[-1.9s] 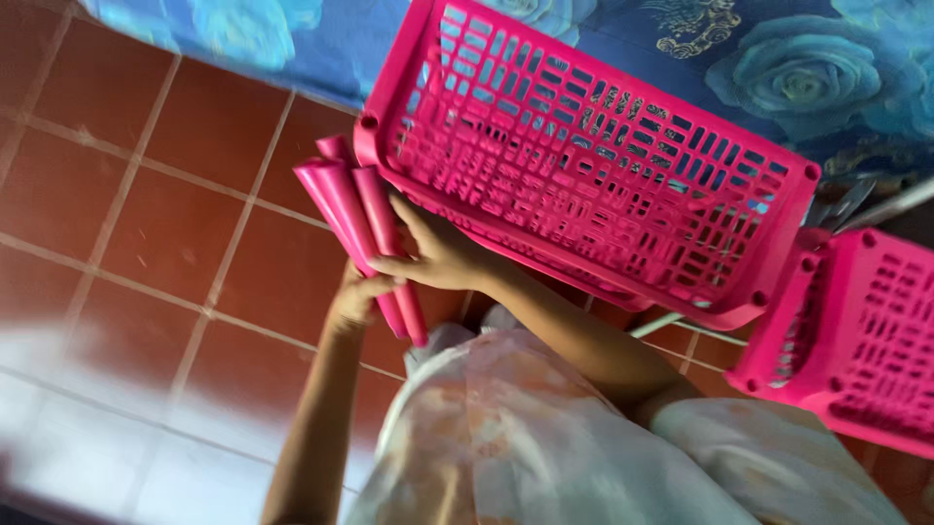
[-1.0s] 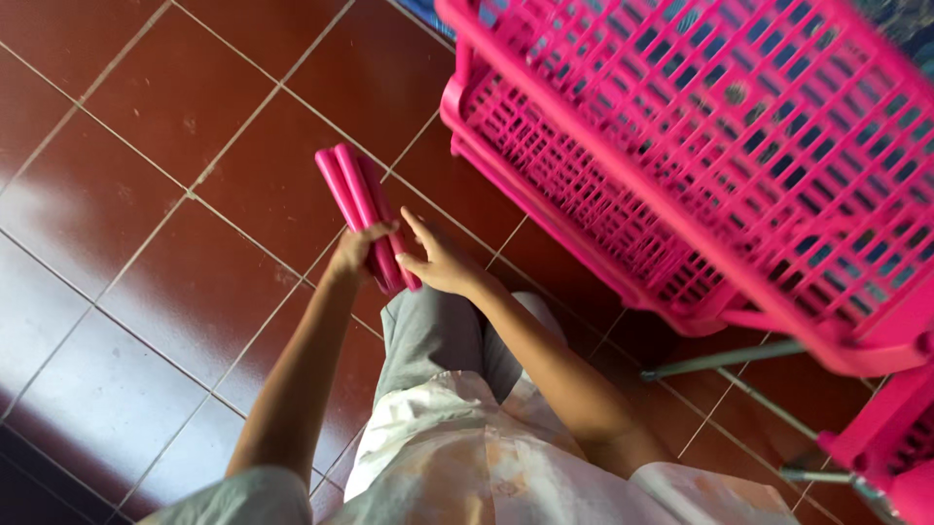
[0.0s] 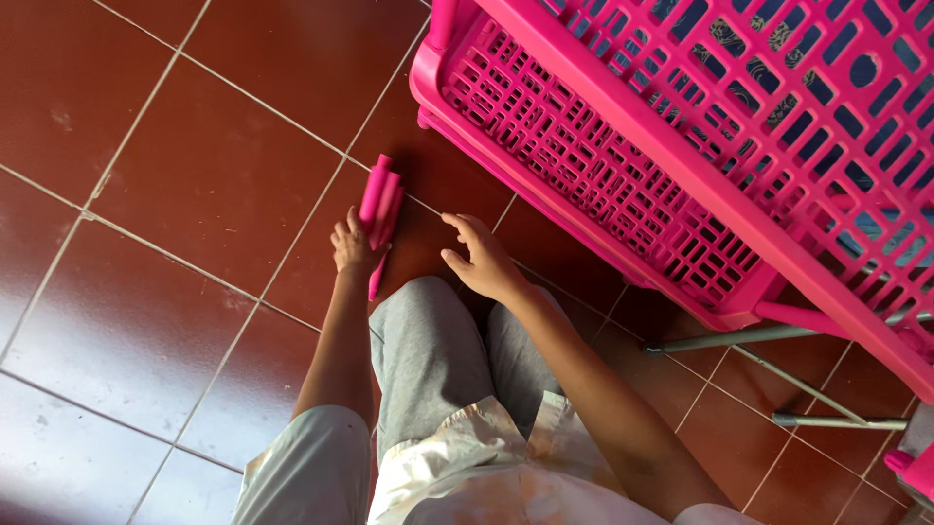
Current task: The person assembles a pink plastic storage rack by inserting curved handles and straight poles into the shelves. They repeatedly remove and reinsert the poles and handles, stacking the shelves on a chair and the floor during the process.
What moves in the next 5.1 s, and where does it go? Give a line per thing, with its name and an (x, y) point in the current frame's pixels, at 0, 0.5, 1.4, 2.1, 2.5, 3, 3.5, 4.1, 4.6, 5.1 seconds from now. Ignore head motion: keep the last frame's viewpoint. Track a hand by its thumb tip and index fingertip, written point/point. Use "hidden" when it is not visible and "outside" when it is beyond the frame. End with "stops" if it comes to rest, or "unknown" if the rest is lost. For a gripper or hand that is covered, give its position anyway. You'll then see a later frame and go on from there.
pink perforated plastic shelf: (861, 70) (861, 70) (861, 70) (742, 69) (743, 66) (734, 66) (746, 68) (780, 67) (809, 103) (811, 101)
left hand: (388, 250)/(349, 206) (392, 242)/(359, 206) (465, 35)/outside (466, 0)/outside outside outside outside (636, 115)/(624, 108) (801, 235)/(800, 224) (777, 222)/(682, 188)
right hand: (444, 253)/(445, 214) (447, 251)/(448, 212) (511, 122)/(500, 55) (535, 93)/(529, 35) (524, 100)/(522, 46) (473, 38)/outside (467, 30)/outside (856, 215)/(916, 179) outside (898, 379)/outside

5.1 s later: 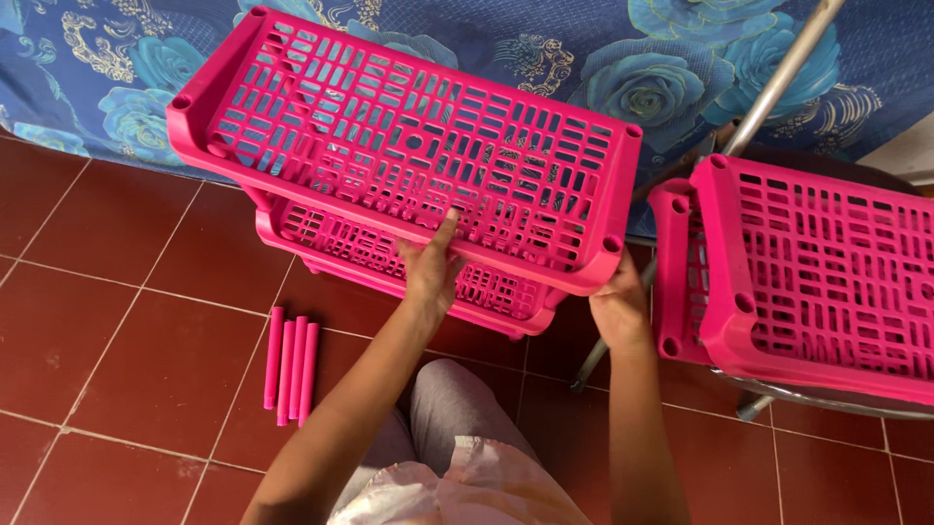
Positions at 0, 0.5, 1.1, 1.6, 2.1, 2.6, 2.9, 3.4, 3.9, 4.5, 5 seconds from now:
pink perforated plastic shelf: (414, 143) (411, 143) (411, 147) (399, 140) (390, 153) (389, 145) (399, 159) (392, 158) (390, 134) (492, 161) (767, 263)
left hand: (452, 219)/(415, 225) (547, 272)/(595, 234) (555, 287)/(612, 266) (594, 334)/(588, 281) (610, 227)/(602, 154) (633, 211)/(620, 159) (633, 189)/(616, 180) (271, 226)/(178, 254) (285, 203)/(288, 181) (382, 245)/(397, 214) (665, 313)/(669, 309)
right hand: (592, 296)/(600, 237) (570, 278)/(588, 242) (601, 282)/(593, 250) (589, 188)/(606, 162) (586, 170)/(596, 147) (651, 177)/(628, 153) (638, 206)/(615, 175) (617, 194)/(638, 140) (644, 176)/(645, 129) (855, 284)/(787, 231) (823, 362)/(840, 323)

